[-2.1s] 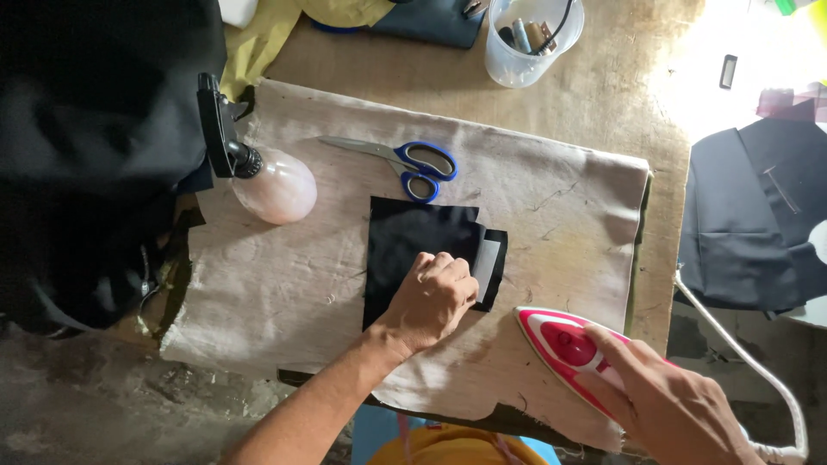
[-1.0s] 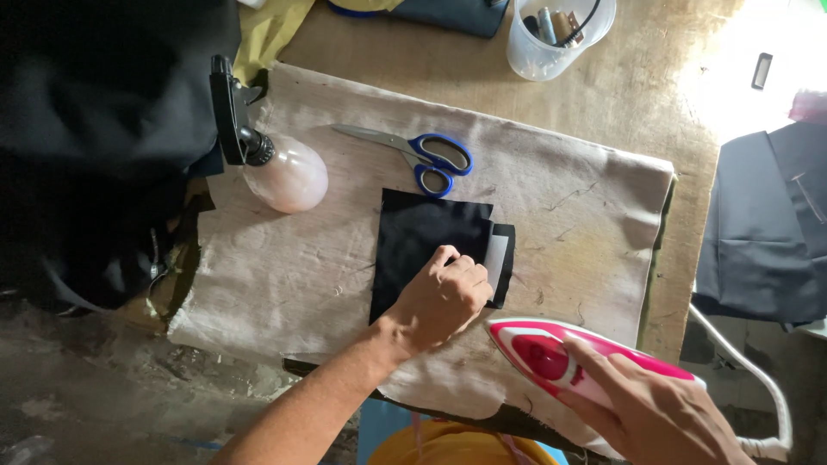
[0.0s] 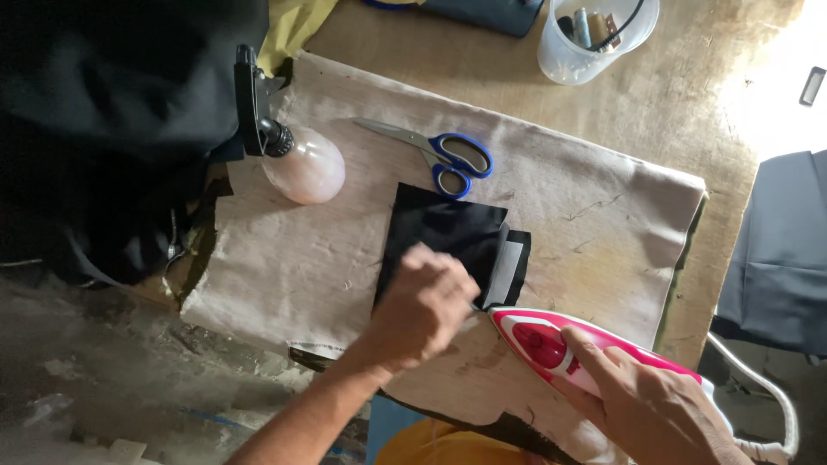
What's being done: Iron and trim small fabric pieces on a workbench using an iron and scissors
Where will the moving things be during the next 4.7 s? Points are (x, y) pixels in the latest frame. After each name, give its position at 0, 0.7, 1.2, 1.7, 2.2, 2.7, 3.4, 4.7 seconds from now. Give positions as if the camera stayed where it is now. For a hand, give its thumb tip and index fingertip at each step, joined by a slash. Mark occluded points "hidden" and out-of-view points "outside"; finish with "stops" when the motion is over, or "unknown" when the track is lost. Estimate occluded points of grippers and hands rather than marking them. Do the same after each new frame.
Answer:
pink and white iron: (594, 368) (596, 370) (585, 365) (588, 366) (580, 362) (564, 359) (536, 343) (571, 379)
left hand: (461, 299)/(467, 281) (480, 308)/(470, 302) (474, 308)/(466, 302) (478, 295)/(466, 292) (483, 295)/(459, 285) (447, 282)/(447, 221) (440, 268)/(438, 206) (495, 380)/(478, 303)
right hand: (567, 386)/(570, 329) (569, 390)/(572, 329) (559, 385)/(560, 324) (559, 388)/(561, 325) (547, 381)/(548, 319) (528, 360)/(536, 311) (499, 340)/(518, 296) (545, 372)/(561, 324)

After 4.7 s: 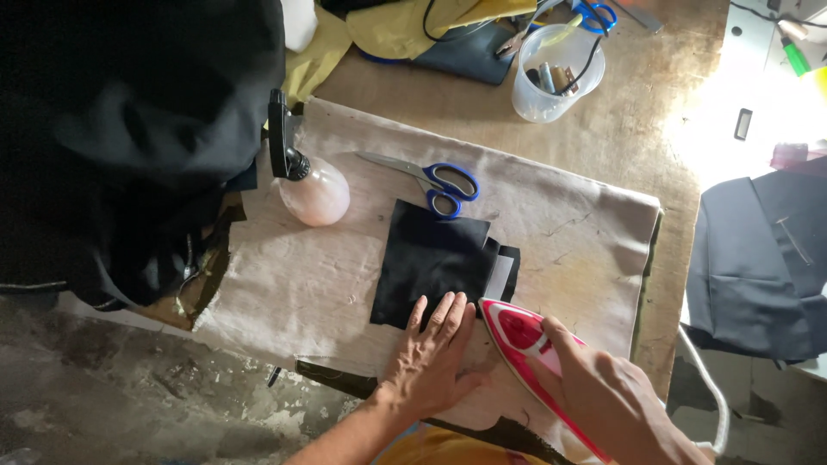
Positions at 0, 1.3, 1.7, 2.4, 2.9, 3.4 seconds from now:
pink and white iron: (558, 369) (577, 376) (577, 376) (570, 365) (565, 361) (562, 360)
left hand: (491, 377)/(472, 305) (485, 321)/(473, 307) (483, 311)/(474, 302) (483, 308)/(474, 291) (467, 310)/(459, 303) (466, 303)/(458, 299)
right hand: (535, 364)/(547, 321) (550, 389)/(547, 335) (558, 390)/(553, 334) (536, 367)/(538, 320) stops

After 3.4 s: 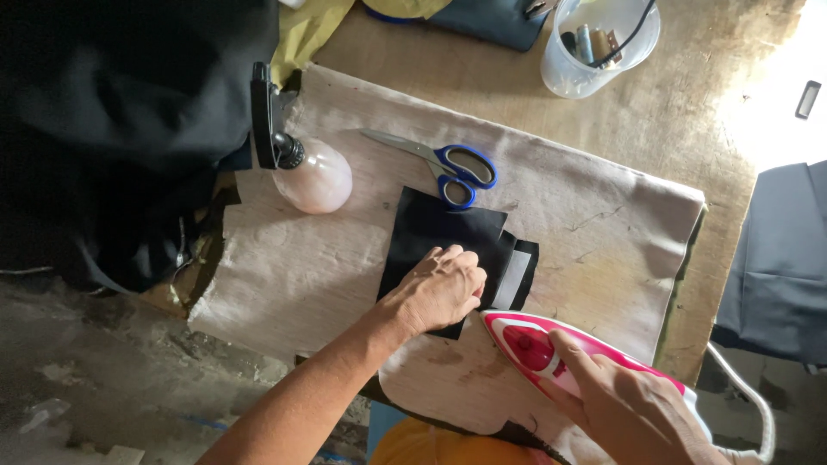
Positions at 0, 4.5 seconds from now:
pink and white iron: (581, 377) (542, 350)
right hand: (555, 387)/(558, 332) (538, 347)/(542, 297)

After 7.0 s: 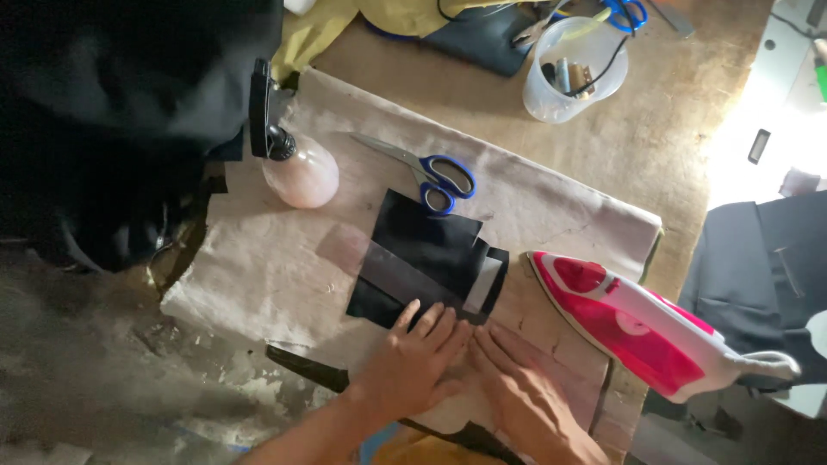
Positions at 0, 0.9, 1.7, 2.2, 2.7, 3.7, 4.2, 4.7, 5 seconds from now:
small black fabric piece with white strip: (424, 264) (429, 276) (424, 298) (424, 285) (416, 288) (412, 292) (396, 304) (423, 289) (421, 286)
long clear curved ruler: (498, 329) (792, 220) (660, 153) (658, 171) stops
pale pink spray bottle with black trigger: (293, 161) (293, 161) (293, 161) (293, 161) (293, 161) (293, 161) (289, 171) (564, 353) (559, 352)
left hand: (468, 393)/(471, 331) (494, 410)/(483, 341) (490, 440)/(474, 367) (459, 326)/(447, 273) (475, 283)/(481, 279) (479, 341)/(485, 305) (495, 346)/(506, 314) (482, 344)/(490, 299) (484, 350)/(487, 299)
right hand: (497, 393)/(482, 350) (797, 237)/(776, 232) (663, 159)/(675, 142) (701, 377)/(630, 351) (495, 302)/(495, 280) (488, 309)/(485, 292) (228, 166)/(260, 79) (524, 346)/(513, 315) (522, 339)/(515, 316)

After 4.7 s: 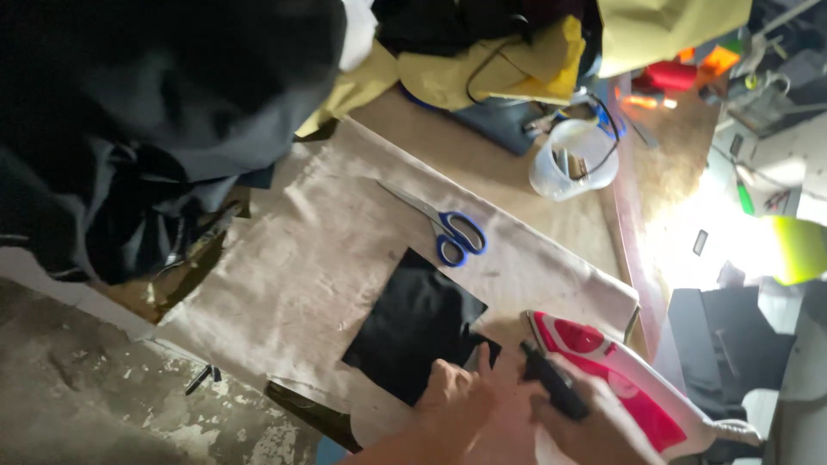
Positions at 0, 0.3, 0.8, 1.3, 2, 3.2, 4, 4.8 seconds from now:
pink and white iron: (620, 384) (620, 384) (620, 384) (620, 384) (616, 384) (567, 394) (559, 392) (561, 389)
pale pink spray bottle with black trigger: (563, 403) (553, 402) (523, 371) (509, 161) (517, 159) stops
left hand: (477, 390)/(486, 345) (478, 396)/(483, 345) (473, 396)/(484, 347) (482, 384)/(484, 359) (503, 408)/(490, 342) (465, 330)/(461, 328) (461, 325)/(453, 325) (470, 336)/(458, 335)
right hand: (533, 393)/(521, 363) (525, 387)/(515, 364) (493, 352)/(498, 351) (513, 125)/(544, 114) (611, 375)/(604, 336) (552, 398)/(544, 353) (546, 400)/(539, 345) (559, 396)/(538, 358)

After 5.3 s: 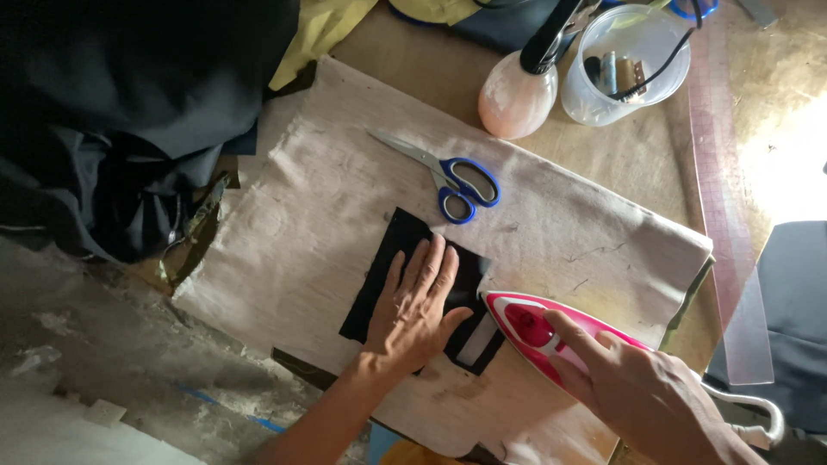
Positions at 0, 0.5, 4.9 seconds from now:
pink and white iron: (581, 358) (582, 360) (515, 340)
left hand: (471, 310)/(455, 253) (472, 295)/(436, 232) unknown
right hand: (566, 372)/(552, 321) (560, 376)/(544, 325) (508, 323)/(509, 281)

